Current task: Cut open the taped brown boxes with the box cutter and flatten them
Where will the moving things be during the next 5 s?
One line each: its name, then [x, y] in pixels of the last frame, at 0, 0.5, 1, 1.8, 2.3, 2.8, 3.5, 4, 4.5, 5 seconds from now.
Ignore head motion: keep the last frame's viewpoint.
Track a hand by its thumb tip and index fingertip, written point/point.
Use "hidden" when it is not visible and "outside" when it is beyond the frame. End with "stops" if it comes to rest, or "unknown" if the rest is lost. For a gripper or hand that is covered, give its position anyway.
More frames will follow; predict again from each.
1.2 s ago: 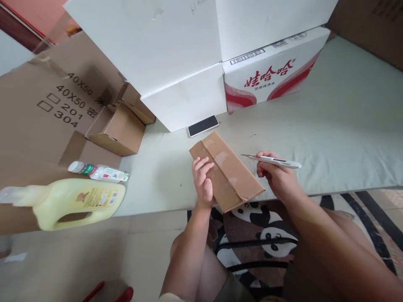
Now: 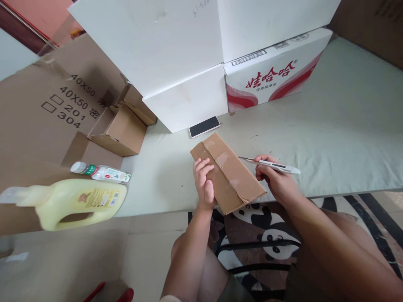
white box cutter: [273, 165] [272, 167] [270, 169] [268, 171] [273, 167] [283, 226] [283, 234] [280, 233] [276, 231] [271, 229]
right hand: [257, 168]/[255, 163] [256, 168]/[255, 164] [254, 170]/[253, 166] [252, 171]/[251, 167] [259, 165]/[256, 162] [259, 206]/[247, 208] [258, 208]/[249, 210] [257, 209]/[248, 212] [253, 208]/[246, 210] [251, 210]/[247, 213]

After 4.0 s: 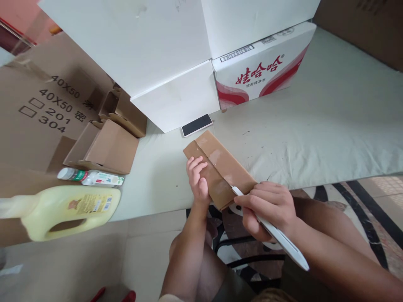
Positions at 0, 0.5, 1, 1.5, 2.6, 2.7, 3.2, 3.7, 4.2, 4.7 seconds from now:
white box cutter: [269, 226] [265, 225] [261, 223] [262, 226] [263, 220] [265, 222] [279, 210] [293, 173] [253, 161] hidden
small brown cardboard box: [218, 169] [219, 168] [219, 168] [219, 168] [222, 162] [222, 162] [218, 165] [216, 168] [214, 156] [225, 158]
left hand: [202, 178]/[206, 165] [202, 178]/[208, 164] [202, 177]/[209, 164] [202, 177]/[208, 164] [207, 171]/[211, 159] [206, 172]/[211, 159] [202, 178]/[207, 164] [199, 181]/[203, 166] [184, 168]/[189, 163] [198, 164]/[200, 163]
right hand: [247, 205]/[238, 208] [244, 204]/[237, 207] [242, 206]/[238, 209] [244, 208]/[242, 213] [245, 196]/[242, 202] [248, 198]/[245, 203] [253, 196]/[243, 201] [274, 164]/[266, 164] [253, 165]/[244, 153] [255, 171]/[246, 157]

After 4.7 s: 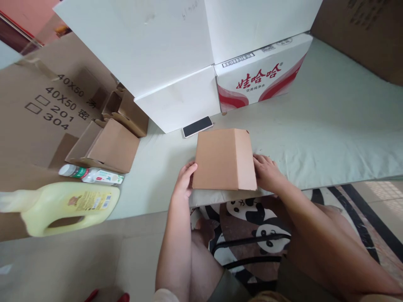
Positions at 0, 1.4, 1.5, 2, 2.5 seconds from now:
left hand: [199, 164]/[200, 163] [198, 170]/[199, 168] [198, 170]/[199, 168] [197, 169]/[195, 162] [190, 167]/[189, 161]
right hand: [253, 173]/[245, 159] [253, 173]/[245, 160] [254, 173]/[244, 160] [256, 169]/[248, 158] [257, 166]/[250, 151]

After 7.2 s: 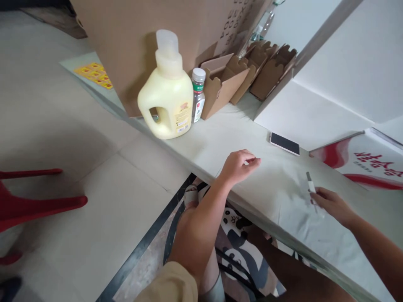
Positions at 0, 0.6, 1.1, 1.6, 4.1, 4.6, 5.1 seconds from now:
white box cutter: [312, 190] [233, 91] [290, 121] hidden outside [372, 223] [346, 213]
small brown cardboard box: [222, 86] [220, 88] [253, 109] [322, 204] hidden [279, 153] [284, 146]
left hand: [261, 159]/[255, 169] [250, 148]/[247, 158] [232, 136]/[229, 151] [314, 171]/[320, 162] unknown
right hand: [303, 190]/[313, 192] [220, 91]/[218, 86] [275, 119]/[279, 125] [343, 209]/[368, 200] [353, 211]/[340, 216] [330, 214]/[318, 220] [326, 214]/[317, 202]

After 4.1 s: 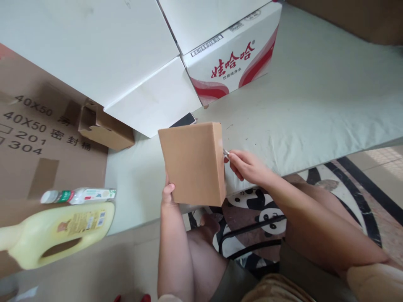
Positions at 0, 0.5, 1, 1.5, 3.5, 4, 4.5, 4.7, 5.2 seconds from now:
white box cutter: [228, 155] [219, 168] [236, 151] hidden hidden [231, 147] [235, 147] hidden hidden
small brown cardboard box: hidden [174, 153] [170, 145] [204, 152] hidden [206, 173] [212, 175] [202, 167] [227, 124]
right hand: [226, 154]/[226, 165] [221, 171]/[224, 181] [240, 155]/[234, 149] [229, 171]/[220, 146] unknown

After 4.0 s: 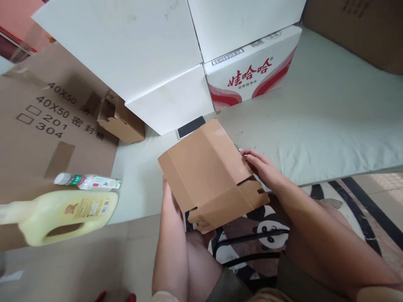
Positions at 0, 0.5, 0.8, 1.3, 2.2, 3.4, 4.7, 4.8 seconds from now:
white box cutter: [242, 152] [245, 152] hidden hidden [249, 159] hidden [263, 150] [267, 149]
small brown cardboard box: [211, 174] [217, 178] [208, 169] [238, 130] [307, 39] stops
small brown cardboard box: [120, 120] [120, 120] [120, 120] [120, 120] [120, 120] hidden [218, 159] [221, 160]
right hand: [244, 155]/[239, 156] [246, 155]/[240, 161] [261, 154]/[235, 160] unknown

